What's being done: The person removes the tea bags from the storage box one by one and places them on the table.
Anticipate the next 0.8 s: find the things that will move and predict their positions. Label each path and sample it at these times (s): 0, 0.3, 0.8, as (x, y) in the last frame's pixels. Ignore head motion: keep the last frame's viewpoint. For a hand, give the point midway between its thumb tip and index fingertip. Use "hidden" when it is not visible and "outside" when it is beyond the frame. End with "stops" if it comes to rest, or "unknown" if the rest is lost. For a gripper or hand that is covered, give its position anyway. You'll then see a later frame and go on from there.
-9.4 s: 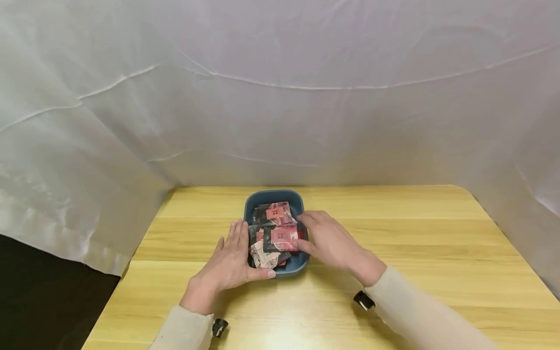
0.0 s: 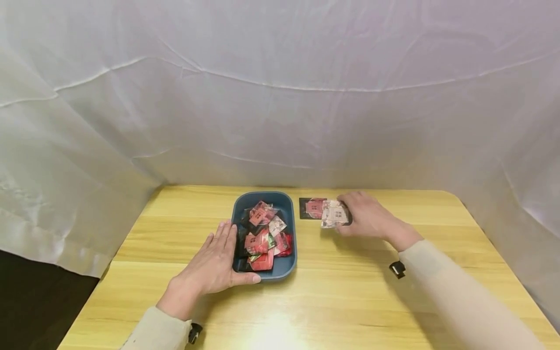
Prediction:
cream and black tea bag: (336, 214) (347, 206) (345, 207)
right hand: (339, 214) (350, 207) (347, 207)

